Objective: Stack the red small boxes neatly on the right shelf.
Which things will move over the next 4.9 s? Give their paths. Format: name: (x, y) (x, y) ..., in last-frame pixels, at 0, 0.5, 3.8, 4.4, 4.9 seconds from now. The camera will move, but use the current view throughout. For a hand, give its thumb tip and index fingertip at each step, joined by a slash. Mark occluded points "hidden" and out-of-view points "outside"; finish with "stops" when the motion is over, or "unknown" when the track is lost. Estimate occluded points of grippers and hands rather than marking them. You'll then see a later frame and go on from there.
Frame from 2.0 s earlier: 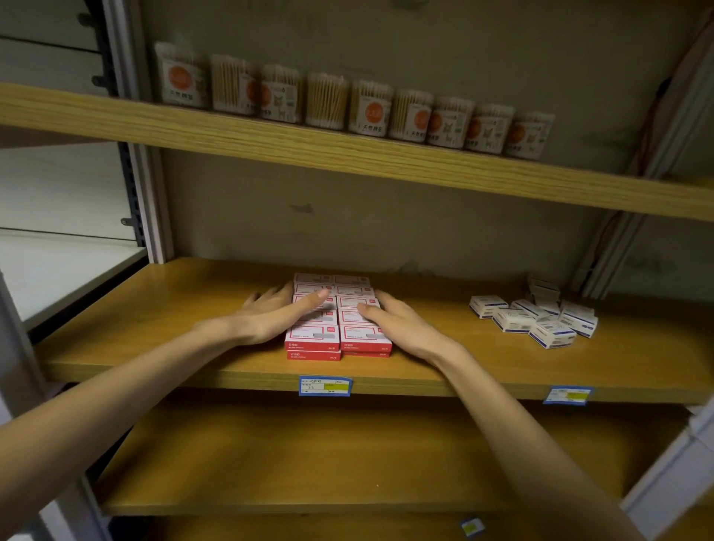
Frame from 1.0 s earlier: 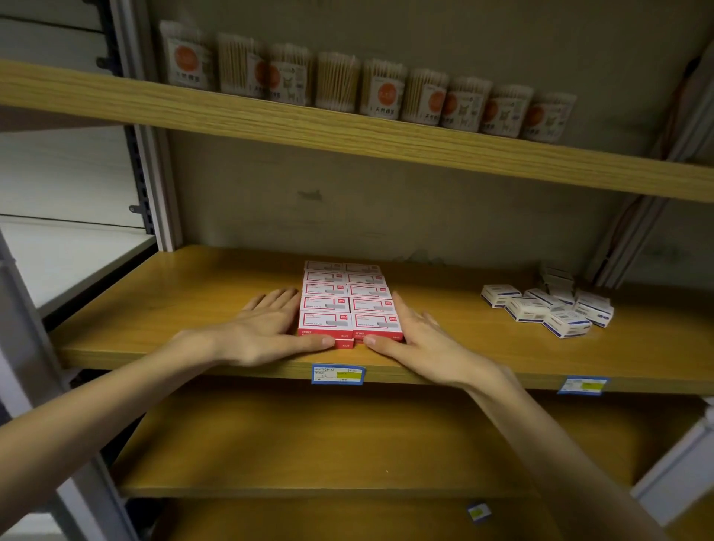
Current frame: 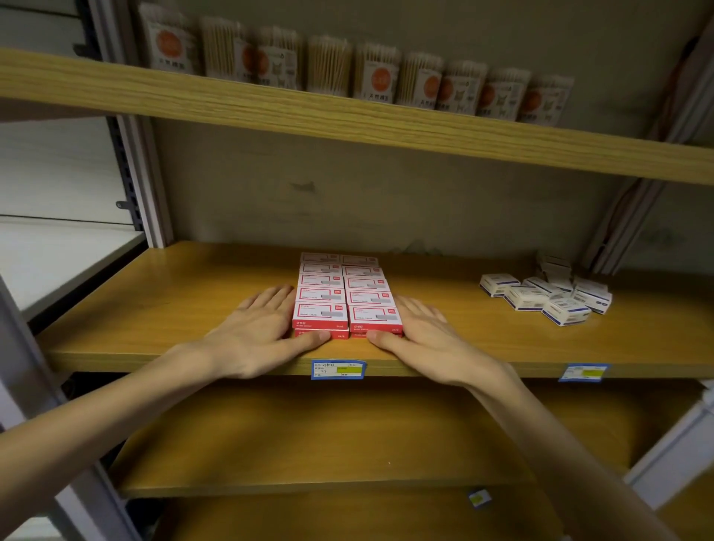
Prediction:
left hand: (328, 336)/(307, 287) (331, 341)/(304, 293) (325, 255)/(310, 252) (340, 297)/(311, 259) (324, 333)/(304, 288)
right hand: (366, 329)/(372, 291) (368, 341)/(382, 306) (358, 250)/(363, 261) (367, 275)/(391, 265) (365, 331)/(370, 296)

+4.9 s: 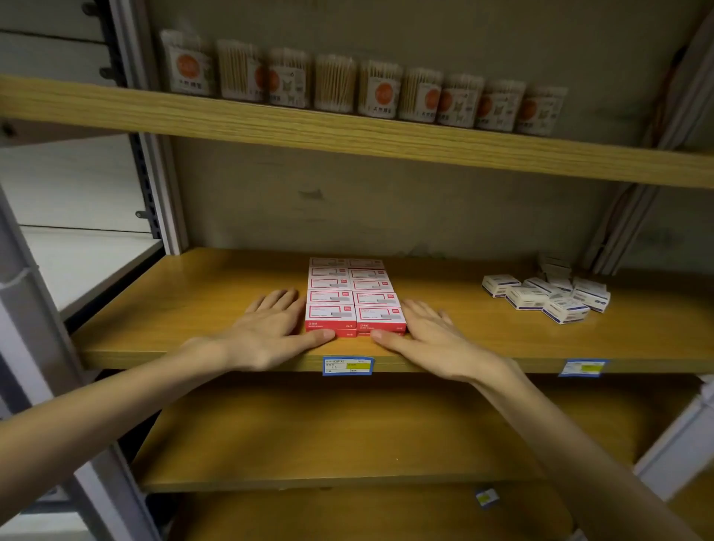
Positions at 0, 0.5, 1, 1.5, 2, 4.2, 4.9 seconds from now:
left hand: (335, 332)/(314, 290) (332, 330)/(319, 293) (331, 328)/(317, 291) (335, 327)/(312, 289) (339, 329)/(317, 288) (341, 252)/(328, 260) (347, 291)/(326, 275)
right hand: (373, 330)/(377, 297) (376, 321)/(377, 298) (376, 320)/(381, 299) (376, 328)/(381, 300) (373, 326)/(376, 294) (368, 256)/(381, 268) (367, 297)/(383, 285)

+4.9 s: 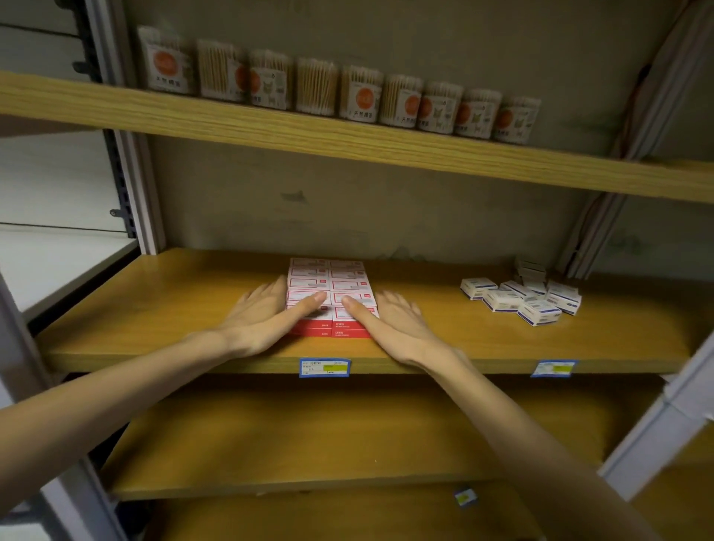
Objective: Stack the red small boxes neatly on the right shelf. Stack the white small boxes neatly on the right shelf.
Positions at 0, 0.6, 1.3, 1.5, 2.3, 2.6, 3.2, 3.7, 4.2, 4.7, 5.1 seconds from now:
white small box with blue stripe: (539, 311) (539, 311) (539, 311) (539, 311) (544, 314) (544, 314) (550, 326) stops
white small box with blue stripe: (503, 300) (503, 300) (503, 300) (503, 300) (508, 304) (514, 304) (514, 313) (519, 319) stops
white small box with blue stripe: (479, 288) (479, 288) (479, 288) (479, 288) (479, 288) (479, 288) (479, 288) (479, 288) (477, 295) (503, 306) (511, 306)
white small box with blue stripe: (518, 290) (518, 290) (518, 290) (518, 290) (518, 290) (518, 290) (518, 290) (518, 290) (522, 294) (535, 306) (533, 308)
left hand: (324, 294)/(306, 278) (335, 327)/(296, 266) (341, 319)/(301, 254) (419, 311)/(388, 244) (517, 315)/(508, 291) (527, 316)/(515, 296) (527, 326)/(523, 298) (539, 325)/(526, 307) (495, 291)/(482, 279) (534, 300)/(504, 291) (551, 333)/(520, 296)
right hand: (345, 300)/(363, 288) (349, 331)/(366, 301) (360, 327)/(382, 298) (438, 327)/(444, 293) (551, 319)/(537, 287) (544, 324)/(535, 296) (545, 332)/(540, 309) (548, 333)/(540, 307) (558, 308)/(530, 288) (558, 314)/(537, 293) (541, 331)/(534, 287)

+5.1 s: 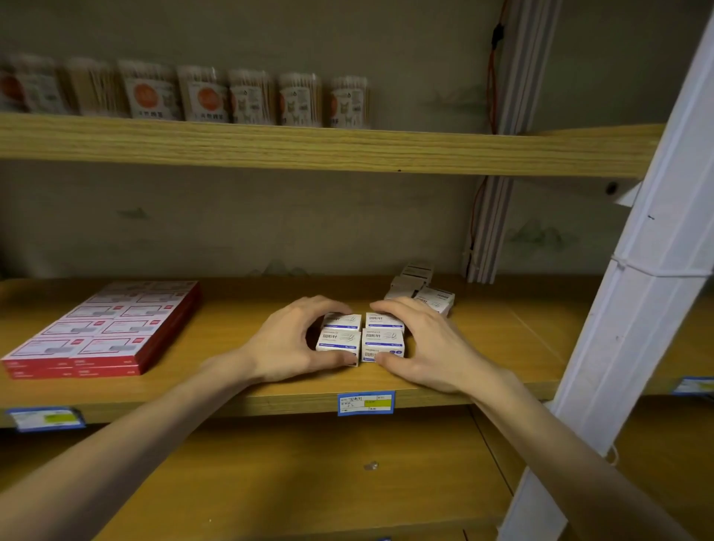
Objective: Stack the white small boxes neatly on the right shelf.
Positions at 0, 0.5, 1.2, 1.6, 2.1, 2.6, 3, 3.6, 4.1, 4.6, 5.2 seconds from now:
white small box with blue stripe: (338, 345) (343, 350) (344, 356) stops
white small box with blue stripe: (398, 296) (398, 296) (399, 298) (432, 312) (436, 308) (340, 295) (334, 313) (339, 315) (328, 314) (319, 317) (331, 317)
white small box with blue stripe: (435, 301) (435, 301) (427, 305) (450, 308) (467, 315) (396, 295) (377, 312) stops
left hand: (358, 356)/(353, 309) (365, 365)/(356, 318) (391, 302)/(387, 285) (432, 315)/(424, 300) (444, 313)/(435, 286) (340, 304)/(353, 277) (345, 301)/(358, 287) (357, 369)/(349, 293) (329, 305)/(329, 301) (307, 316)/(319, 287) (335, 328)/(330, 298)
right hand: (370, 352)/(372, 297) (374, 360)/(367, 309) (422, 316)/(437, 276) (441, 318)/(441, 297) (469, 324)/(474, 294) (405, 306)/(401, 273) (365, 315)/(368, 296) (364, 366)/(382, 295) (363, 375)/(378, 299) stops

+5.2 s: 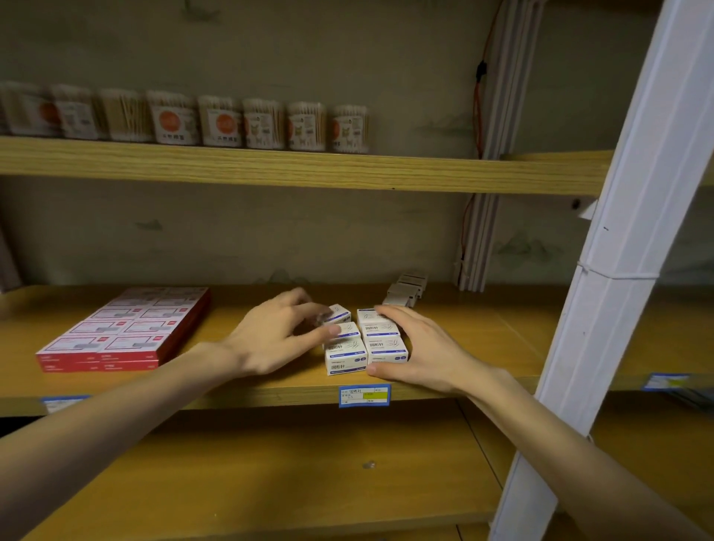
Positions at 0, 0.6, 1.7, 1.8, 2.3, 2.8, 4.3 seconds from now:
white small box with blue stripe: (346, 356) (345, 354) (336, 358) (337, 358) (331, 356) (326, 354) (342, 355)
white small box with blue stripe: (345, 332) (340, 332) (334, 335) (334, 335) (325, 333) (320, 331) (343, 332)
white small box with blue stripe: (334, 317) (336, 315) (337, 319) (337, 319) (323, 318) (318, 316) (344, 317)
white small box with blue stripe: (373, 316) (373, 316) (368, 323) (366, 322) (357, 318) (356, 312) (379, 316)
left hand: (337, 326)/(332, 302) (345, 377)/(331, 306) (349, 381)/(339, 299) (353, 380)/(339, 300) (351, 366)/(329, 298) (344, 364)/(322, 297) (367, 373)/(345, 311)
right hand: (363, 368)/(374, 303) (367, 361)/(381, 300) (351, 315)/(361, 298) (353, 313)/(361, 293) (350, 319)/(346, 289) (358, 313)/(351, 284) (372, 370)/(384, 309)

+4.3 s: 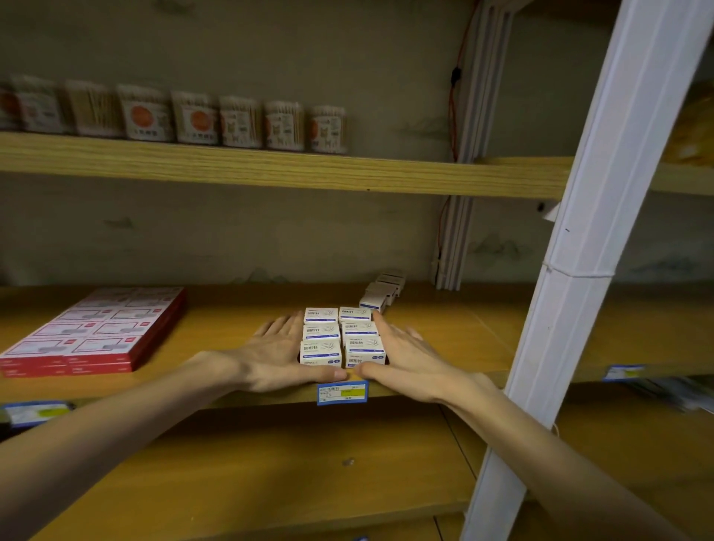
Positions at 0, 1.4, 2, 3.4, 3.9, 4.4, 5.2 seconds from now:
white small box with blue stripe: (356, 315) hidden hidden (339, 320) stops
pair of white small boxes: (377, 297) (383, 299) (392, 303) (355, 286) (330, 369) (327, 384) (310, 349)
pair of white small boxes: (389, 282) (392, 286) (417, 296) (417, 312) (408, 337) (392, 352) (381, 338)
left hand: (345, 371)/(323, 310) (406, 310)/(394, 283) (400, 320)/(401, 296) (368, 289)/(366, 260) (338, 391)/(352, 340) (334, 407)/(351, 356) (315, 369)/(332, 326)
right hand: (349, 367)/(362, 307) (395, 299)/(388, 270) (412, 305)/(418, 292) (405, 323)/(416, 301) (399, 363)/(401, 316) (383, 379)/(385, 328) (372, 358)/(370, 317)

